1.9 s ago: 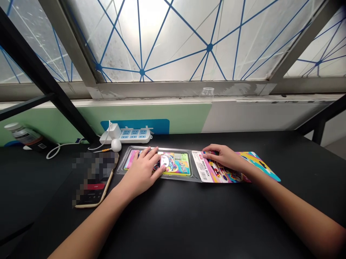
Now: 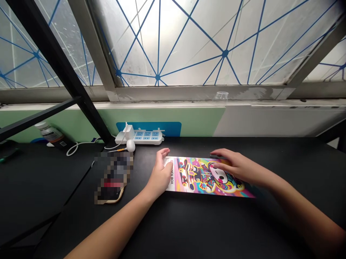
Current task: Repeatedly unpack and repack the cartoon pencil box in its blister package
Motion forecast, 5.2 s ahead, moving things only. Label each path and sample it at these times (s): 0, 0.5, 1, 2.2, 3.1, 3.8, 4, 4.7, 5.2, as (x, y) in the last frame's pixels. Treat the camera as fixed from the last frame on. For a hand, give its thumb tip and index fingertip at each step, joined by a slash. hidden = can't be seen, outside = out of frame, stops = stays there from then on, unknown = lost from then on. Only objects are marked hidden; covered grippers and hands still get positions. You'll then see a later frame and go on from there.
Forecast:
colorful cartoon backing card: (208, 176) (209, 178) (207, 172) (202, 174) (203, 160) (194, 171) (194, 171) (216, 172) (233, 174)
clear plastic blister tray: hidden hidden (203, 162) (200, 171) (202, 170) hidden hidden (185, 172) (188, 170)
green cartoon pencil box: hidden hidden (200, 166) (197, 168) (200, 170) hidden hidden hidden (181, 168)
left hand: (170, 162)/(169, 151) (166, 154)/(160, 148) (153, 146)/(162, 164) (185, 183)/(186, 158) (184, 172)/(185, 154) (187, 184)/(190, 176) (195, 190)/(190, 167) (193, 186)/(179, 157) (186, 177)/(177, 154)
right hand: (215, 165)/(210, 156) (227, 172)/(228, 163) (236, 169)/(247, 172) (225, 168)/(224, 152) (233, 175)/(234, 161) (224, 188)/(215, 166) (215, 186)/(206, 165) (218, 187)/(209, 170) (198, 192)/(191, 167)

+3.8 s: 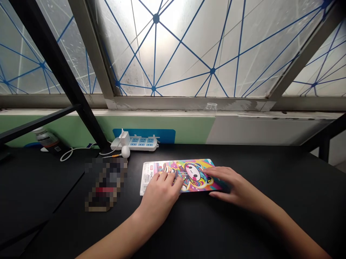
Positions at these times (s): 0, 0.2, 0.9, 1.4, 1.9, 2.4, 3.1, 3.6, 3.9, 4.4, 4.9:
colorful cartoon backing card: (183, 176) (182, 176) (203, 177) (217, 178) (265, 186) (192, 214) (178, 200) stops
clear plastic blister tray: hidden hidden (177, 177) (180, 175) (174, 169) (177, 168) (178, 168) (179, 169) (175, 167) stops
green cartoon pencil box: hidden hidden hidden (173, 174) (170, 169) (174, 167) (174, 169) (175, 169) (175, 167) (177, 210) (184, 211)
left hand: (178, 190)/(181, 182) (185, 196)/(181, 173) (183, 191)/(172, 163) (177, 182)/(170, 160) (165, 172)/(161, 159) (167, 170)/(164, 158) (168, 173)/(166, 159) (168, 171)/(166, 158) (162, 170)/(160, 156) (150, 215)/(158, 205) (153, 228)/(150, 189)
right hand: (213, 193)/(204, 172) (204, 192)/(196, 171) (207, 192)/(200, 176) (189, 198)/(182, 173) (240, 181)/(228, 165) (156, 252)/(151, 218) (177, 175)/(176, 173) (183, 171)/(186, 162) (185, 171)/(188, 163) (215, 228)/(199, 220) (212, 230)/(202, 199)

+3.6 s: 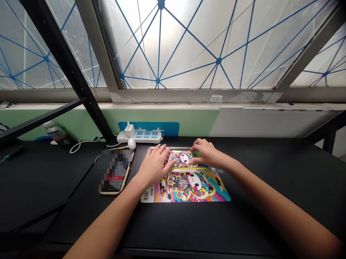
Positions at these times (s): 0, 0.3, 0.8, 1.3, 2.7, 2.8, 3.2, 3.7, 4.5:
green cartoon pencil box: (180, 159) (180, 158) (184, 195) (189, 196) (190, 189) stops
left hand: (174, 160)/(171, 149) (168, 160)/(166, 147) (159, 199)/(166, 190) (161, 210)/(158, 177) (159, 200)/(153, 173) (159, 202)/(151, 171) (159, 202)/(150, 170) (154, 195)/(155, 178) (149, 195)/(150, 175)
right hand: (187, 161)/(190, 153) (189, 160)/(192, 153) (220, 209)/(204, 202) (216, 212)/(207, 185) (210, 181)/(210, 173) (200, 182)/(199, 176) (180, 176)/(180, 177) (201, 241)/(197, 222) (225, 200)/(220, 180)

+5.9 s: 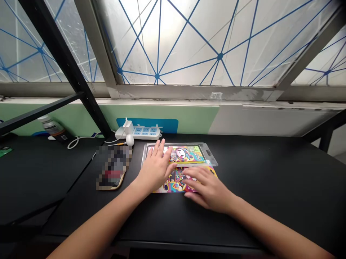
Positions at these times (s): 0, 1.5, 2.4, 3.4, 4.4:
colorful cartoon backing card: (182, 179) (224, 172) (241, 172) (245, 176) (245, 178)
clear plastic blister tray: (178, 155) (168, 162) (169, 163) (170, 164) (173, 166)
green cartoon pencil box: (176, 154) (166, 162) (168, 162) (168, 162) (172, 164)
left hand: (175, 163)/(172, 148) (171, 162)/(166, 157) (175, 168)/(178, 157) (175, 168)/(178, 158) (181, 171)/(182, 160)
right hand: (188, 193)/(182, 183) (218, 154)/(224, 160) (215, 159)/(215, 158) (217, 162)/(214, 162) (217, 162)/(214, 161)

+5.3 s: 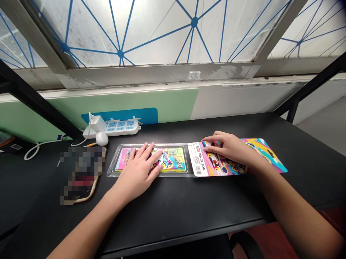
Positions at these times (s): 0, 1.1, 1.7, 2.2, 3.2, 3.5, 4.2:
colorful cartoon backing card: (236, 158) (213, 164) (215, 159) (208, 154) (241, 159) (237, 158) (211, 156)
clear plastic blister tray: (153, 160) (165, 165) (169, 164) (163, 159) (172, 160) stops
green cartoon pencil box: (151, 159) (162, 163) (165, 163) (160, 158) (169, 158) stops
left hand: (161, 165)/(162, 152) (160, 162)/(165, 152) (138, 149)/(145, 146) (150, 159)/(150, 147) (146, 160)/(147, 148) (147, 159)/(148, 148) (150, 159)/(152, 149)
right hand: (203, 147)/(202, 143) (187, 152)/(188, 149) (190, 150)/(188, 140) (176, 149)/(182, 145) (214, 149)/(223, 152) (210, 146)/(211, 145) (187, 147)/(186, 141)

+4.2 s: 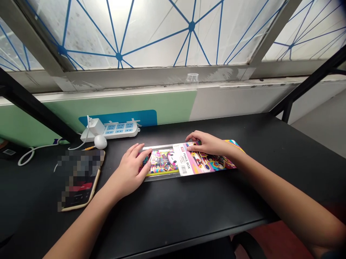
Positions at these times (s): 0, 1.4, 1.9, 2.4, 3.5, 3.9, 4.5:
colorful cartoon backing card: (211, 157) (164, 158) (163, 167) (169, 164) (164, 162) (166, 161) (182, 161)
clear plastic blister tray: (170, 161) (163, 148) (163, 163) (168, 162) hidden hidden (161, 162)
green cartoon pencil box: (168, 160) (162, 146) (162, 160) (166, 158) hidden hidden hidden
left hand: (150, 161)/(152, 151) (146, 158)/(144, 152) (157, 175)/(155, 162) (158, 175)/(151, 149) (160, 182)/(156, 166) (160, 178)/(152, 150) (158, 176)/(151, 150)
right hand: (187, 148)/(186, 142) (180, 150)/(189, 147) (178, 172)/(181, 174) (180, 157)/(178, 142) (173, 176)/(163, 159) (168, 189)/(157, 163) (188, 178)/(178, 163)

